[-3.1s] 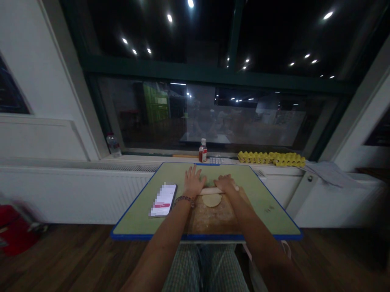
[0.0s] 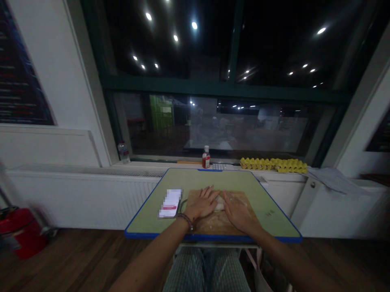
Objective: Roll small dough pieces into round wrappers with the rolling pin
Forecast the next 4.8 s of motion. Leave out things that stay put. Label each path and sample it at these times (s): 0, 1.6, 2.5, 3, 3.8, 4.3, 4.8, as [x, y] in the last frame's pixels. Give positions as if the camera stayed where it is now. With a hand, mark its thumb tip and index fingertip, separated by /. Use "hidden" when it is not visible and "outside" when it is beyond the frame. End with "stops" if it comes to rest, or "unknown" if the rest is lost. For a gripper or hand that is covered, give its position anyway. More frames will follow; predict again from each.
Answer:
wooden rolling pin: [219, 206] [217, 196] stops
left hand: [216, 201]/[219, 193] [209, 186]/[206, 188] [207, 186]/[205, 189] [207, 186]/[205, 190] [207, 186]/[205, 190] [208, 185]/[206, 188] [210, 184]/[208, 187]
right hand: [226, 204]/[223, 193] [217, 201]/[219, 194] [215, 187]/[217, 190] [215, 186]/[217, 190] [216, 186]/[218, 190] [215, 186]/[218, 188] [215, 186]/[219, 185]

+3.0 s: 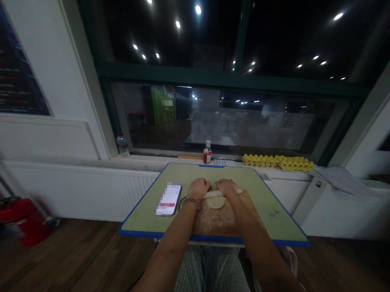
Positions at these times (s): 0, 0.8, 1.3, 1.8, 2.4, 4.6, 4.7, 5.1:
left hand: [208, 182]/[205, 186] [207, 182]/[205, 186] [208, 181]/[206, 185] [210, 180]/[208, 184] [210, 178]/[207, 181] [214, 190]/[211, 186] stops
right hand: [216, 182]/[217, 187] [216, 183]/[218, 186] [215, 183]/[219, 185] [216, 183]/[220, 182] [217, 176]/[219, 176] [215, 193]/[216, 189] unknown

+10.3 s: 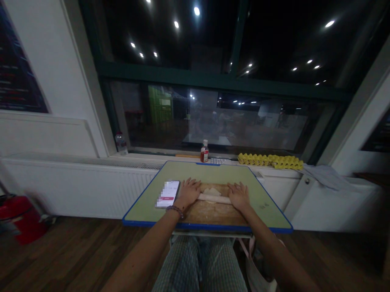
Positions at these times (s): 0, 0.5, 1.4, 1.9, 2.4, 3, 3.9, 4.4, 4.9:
left hand: [198, 188]/[200, 183] [198, 190]/[200, 185] [197, 194]/[199, 190] [200, 186]/[199, 187] [202, 185]/[203, 184] [203, 180]/[199, 183] [202, 184]/[201, 186] [203, 179]/[200, 182] [204, 182]/[202, 184]
right hand: [230, 190]/[229, 184] [229, 191]/[227, 185] [229, 197]/[227, 192] [228, 190]/[226, 187] [224, 186]/[222, 184] [226, 186]/[224, 186] [226, 184]/[225, 185] [228, 175]/[227, 177] [224, 177]/[222, 180]

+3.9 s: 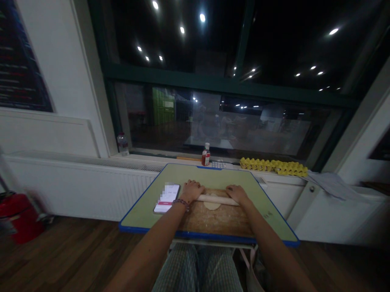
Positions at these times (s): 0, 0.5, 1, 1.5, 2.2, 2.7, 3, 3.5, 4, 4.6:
wooden rolling pin: [215, 199] [215, 197] [214, 197] [216, 194] [223, 184] stops
flat round dough piece: [212, 202] [212, 202] [212, 202] [212, 202] [213, 199] [213, 195] [216, 194] [215, 193] [213, 193] [217, 201]
left hand: [203, 189]/[202, 190] [205, 183]/[202, 186] [205, 186]/[203, 188] [211, 189]/[212, 187] [219, 206]/[222, 198] [217, 195]/[220, 192] [217, 197]/[225, 193] [216, 194]/[216, 191] [212, 189]/[212, 187] [214, 192]/[212, 195]
right hand: [228, 189]/[226, 189] [231, 180]/[229, 181] [226, 182]/[224, 185] [215, 197]/[216, 191] [224, 187]/[225, 184] stops

